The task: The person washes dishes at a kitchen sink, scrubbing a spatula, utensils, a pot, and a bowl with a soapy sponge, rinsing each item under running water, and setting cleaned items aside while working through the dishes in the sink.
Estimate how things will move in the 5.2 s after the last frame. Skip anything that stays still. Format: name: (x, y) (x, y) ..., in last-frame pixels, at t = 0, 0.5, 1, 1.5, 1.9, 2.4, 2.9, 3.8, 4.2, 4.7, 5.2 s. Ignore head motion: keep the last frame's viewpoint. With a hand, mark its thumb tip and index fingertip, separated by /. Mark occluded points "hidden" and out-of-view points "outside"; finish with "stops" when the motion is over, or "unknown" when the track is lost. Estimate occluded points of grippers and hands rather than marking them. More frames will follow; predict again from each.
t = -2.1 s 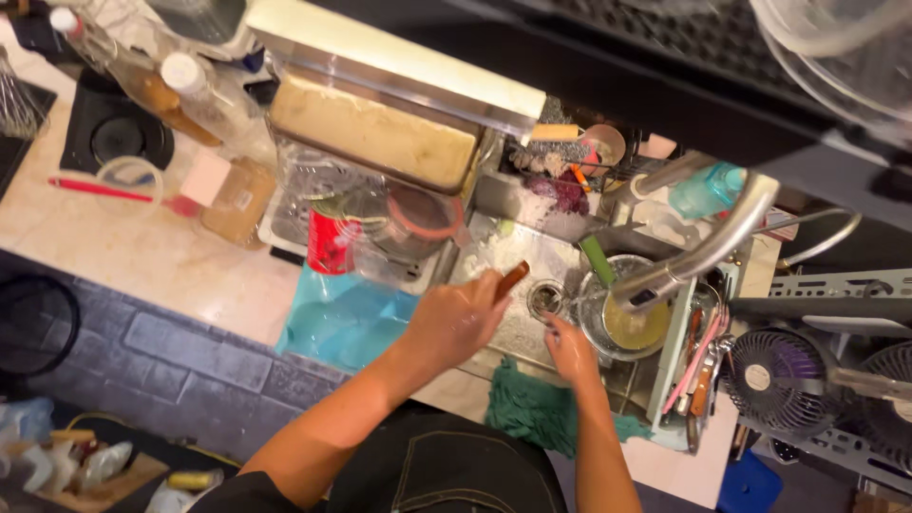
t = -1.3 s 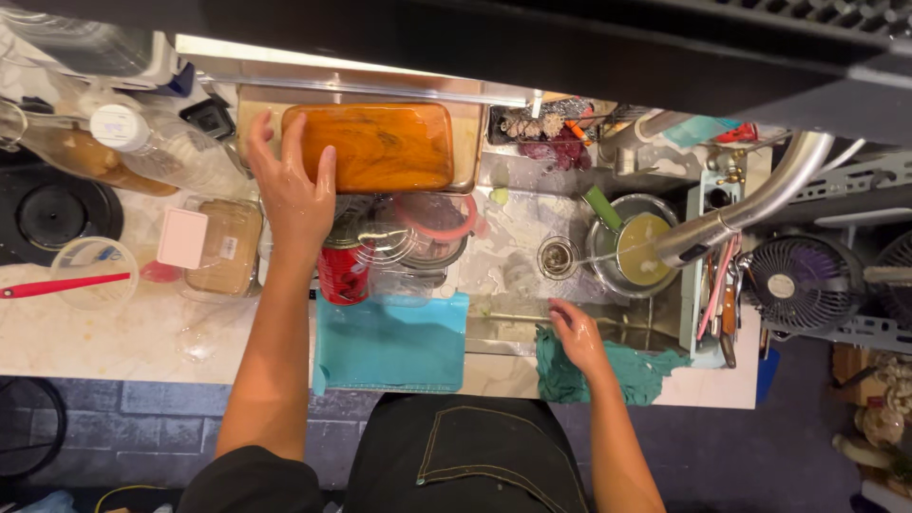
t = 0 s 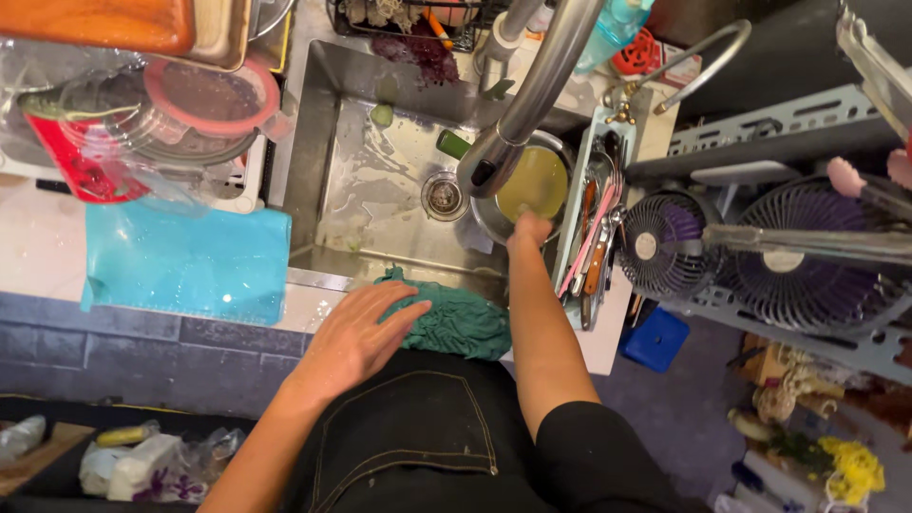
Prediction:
green saucepan: (530, 182) (525, 185) (511, 188) (524, 161) (441, 170) (430, 203) (432, 196) (388, 154) (395, 151) stops
maroon scrubbing sponge: (416, 56) (416, 56) (416, 56) (416, 56) (416, 56) (416, 56) (416, 56) (457, 167) (544, 155) hidden hidden
left hand: (407, 332)/(426, 304) (467, 172)/(459, 134) (462, 226)/(461, 213) (419, 201)/(446, 176) (399, 266)/(396, 234) (373, 306)/(380, 274) (377, 275)/(374, 240) (386, 212)/(389, 183) (506, 95)/(529, 73) (523, 71)/(539, 46) (519, 80)/(530, 53)
right hand: (528, 199)/(543, 199) (519, 202)/(554, 180) (496, 267)/(496, 258) (489, 265)/(490, 258) (513, 197)/(522, 175) (496, 131)/(499, 108) (509, 106)/(515, 111) (488, 168)/(476, 147) (572, 139)/(563, 125) (599, 71)/(590, 56) (598, 75)/(591, 60)

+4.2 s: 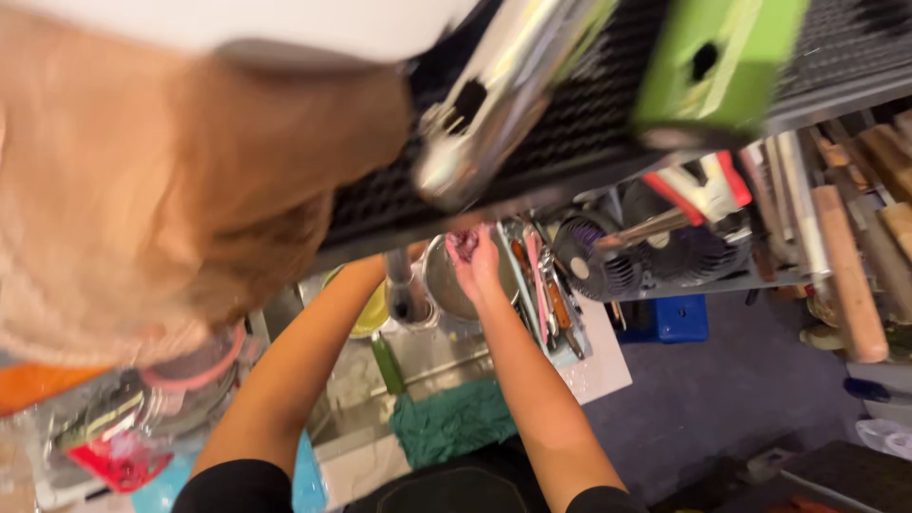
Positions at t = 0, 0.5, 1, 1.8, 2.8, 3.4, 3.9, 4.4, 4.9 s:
green saucepan: (363, 306) (363, 306) (363, 306) (363, 306) (363, 306) (363, 306) (363, 306) (332, 335) (310, 341)
maroon scrubbing sponge: (465, 245) hidden hidden hidden (443, 337) (443, 330) (453, 325) (485, 324) (462, 301)
left hand: (413, 219)/(420, 195) (416, 194)/(417, 172) (417, 203)/(414, 180) (411, 216)/(401, 195) (409, 265)/(401, 254) (440, 309)/(436, 292) (439, 324)/(436, 300) (388, 336)/(353, 345) (412, 329)/(398, 331)
right hand: (482, 217)/(469, 211) (470, 163)/(458, 157) (471, 166)/(460, 159) (479, 182)/(470, 174) (468, 319)/(448, 314) (446, 308)/(427, 300) (446, 307)/(429, 312) (497, 291)/(477, 294) (464, 260)/(457, 261)

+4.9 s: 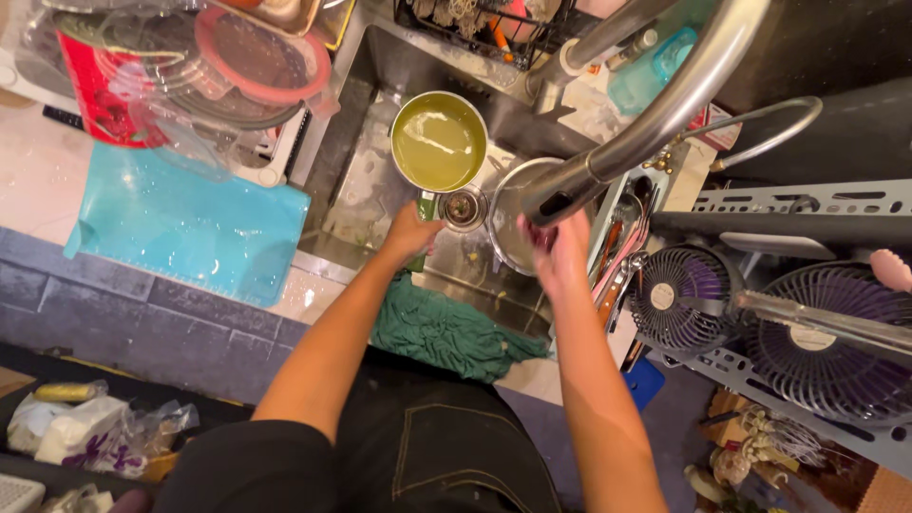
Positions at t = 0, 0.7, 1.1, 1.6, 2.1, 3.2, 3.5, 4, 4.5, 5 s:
green saucepan: (439, 143) (459, 186) (458, 204) (464, 224) (443, 224) (453, 213) (449, 214) (434, 216) (439, 213) (449, 220)
maroon scrubbing sponge: (542, 235) (487, 219) (464, 212) (458, 217) (485, 199) (477, 224) (453, 238) (456, 226) (450, 222) (459, 201)
left hand: (446, 220)/(431, 211) (390, 260)/(403, 220) (419, 302)/(424, 256) (403, 315)/(418, 263) (379, 301)/(395, 249) (410, 297)/(425, 250) (389, 298)/(406, 251) (375, 297)/(389, 250) stops
right hand: (558, 200)/(550, 196) (504, 194)/(490, 186) (447, 215)/(450, 208) (456, 195)/(449, 201) (461, 213)/(472, 216) (472, 225)/(483, 234) (442, 236)/(451, 238) (454, 191)/(455, 183) (436, 235)/(452, 217) (433, 215)/(444, 213)

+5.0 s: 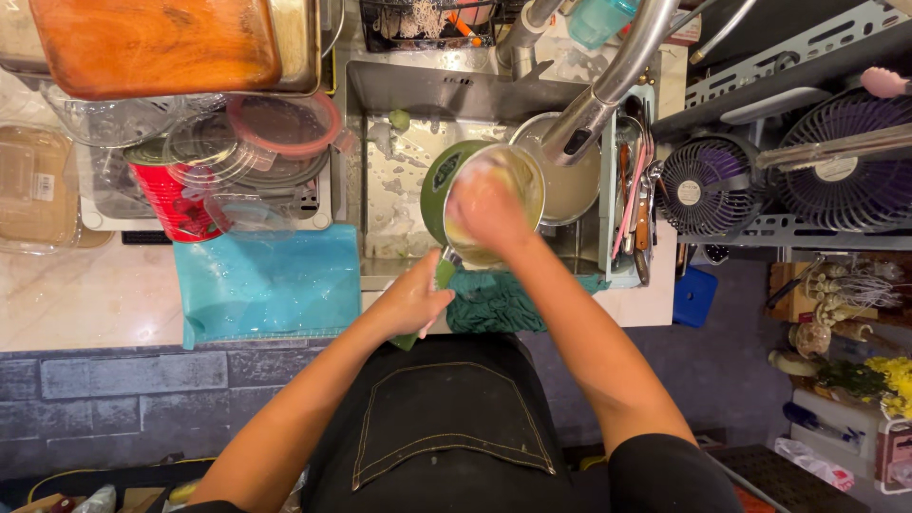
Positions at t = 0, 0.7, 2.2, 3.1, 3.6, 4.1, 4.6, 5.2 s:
green saucepan: (479, 200) (466, 176) (500, 225) (418, 157) (418, 140) stops
stainless steel bowl: (560, 171) (560, 171) (560, 171) (560, 171) (552, 166) (527, 172) (537, 136) (537, 196)
maroon scrubbing sponge: (477, 182) (447, 197) (472, 183) (525, 223) (568, 235) (590, 248) (569, 256) (498, 203)
left hand: (445, 294)/(441, 249) (434, 270)/(426, 230) (431, 319)/(446, 300) (411, 219)/(394, 204) (518, 191)/(500, 184) (487, 169)/(475, 171) (479, 169)/(481, 169) (468, 201)/(462, 205)
right hand: (459, 204)/(468, 198) (452, 186)/(443, 177) (490, 168)/(477, 177) (546, 204)/(521, 202) (588, 215)/(568, 214) (609, 229)/(586, 226) (591, 237)/(564, 236) (511, 196)/(493, 185)

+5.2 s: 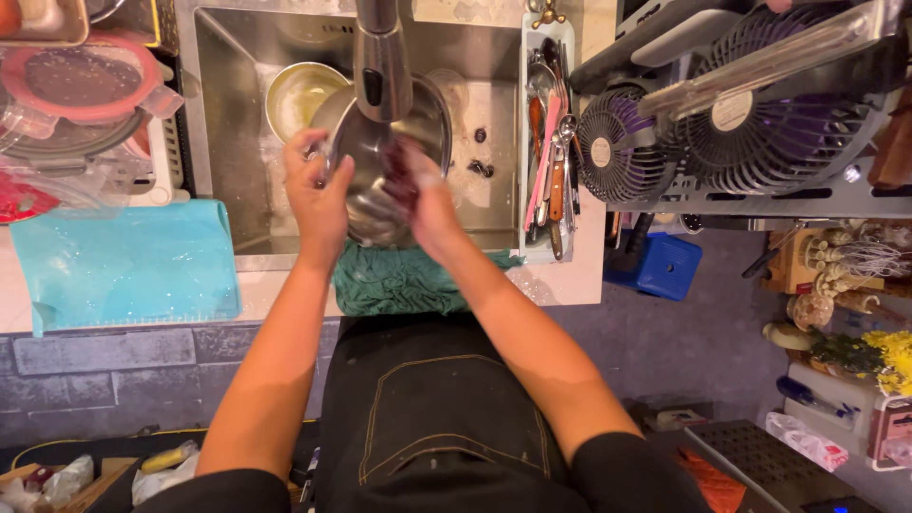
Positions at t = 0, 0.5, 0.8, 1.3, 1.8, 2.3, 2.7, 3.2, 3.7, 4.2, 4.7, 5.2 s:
stainless steel bowl: (382, 160) (356, 181) (306, 178) (295, 172) (262, 144) (253, 120) (321, 193) (315, 169) (283, 166) (253, 176) (267, 155) (270, 155)
maroon scrubbing sponge: (403, 171) (351, 167) (345, 156) (330, 233) (316, 221) (365, 212) (299, 148) (359, 176) (361, 135) (414, 137) (380, 167) (339, 130)
left hand: (352, 169)/(347, 174) (321, 201)/(318, 176) (294, 191)/(294, 173) (297, 179)/(302, 175) (271, 135)/(277, 138) (265, 150)/(268, 154) (311, 195)/(323, 179) (298, 154)/(322, 170) (288, 172)/(324, 162) (297, 174)/(296, 184) (281, 173)/(286, 173) (281, 175)/(283, 173)
right hand: (415, 163)/(398, 150) (318, 193)/(329, 170) (339, 194)/(330, 164) (314, 207)/(314, 201) (314, 223)/(310, 211) (370, 219)/(365, 206) (299, 145)/(249, 160) (341, 190)/(337, 194) (311, 178)/(327, 145) (409, 161)/(404, 161) (365, 164)/(377, 158) (309, 130)/(313, 111)

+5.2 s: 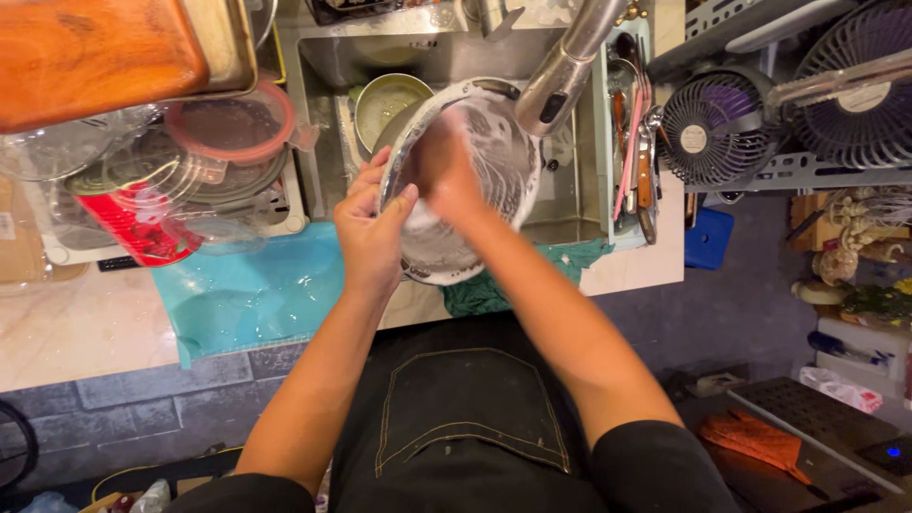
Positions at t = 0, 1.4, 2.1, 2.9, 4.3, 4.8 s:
stainless steel bowl: (460, 180) (409, 180) (412, 263) (360, 232) (429, 185) (453, 205)
maroon scrubbing sponge: (435, 143) (533, 156) (428, 181) (494, 215) (477, 218) (471, 181)
left hand: (413, 193)/(414, 191) (402, 219)/(397, 210) (381, 245)/(402, 239) (371, 243)/(399, 231) (410, 230)/(411, 222) (433, 234)/(432, 216)
right hand: (407, 146)/(410, 127) (556, 153)/(549, 120) (415, 195)/(405, 175) (493, 221)/(473, 205) (497, 199)/(491, 168) (436, 193)/(431, 177)

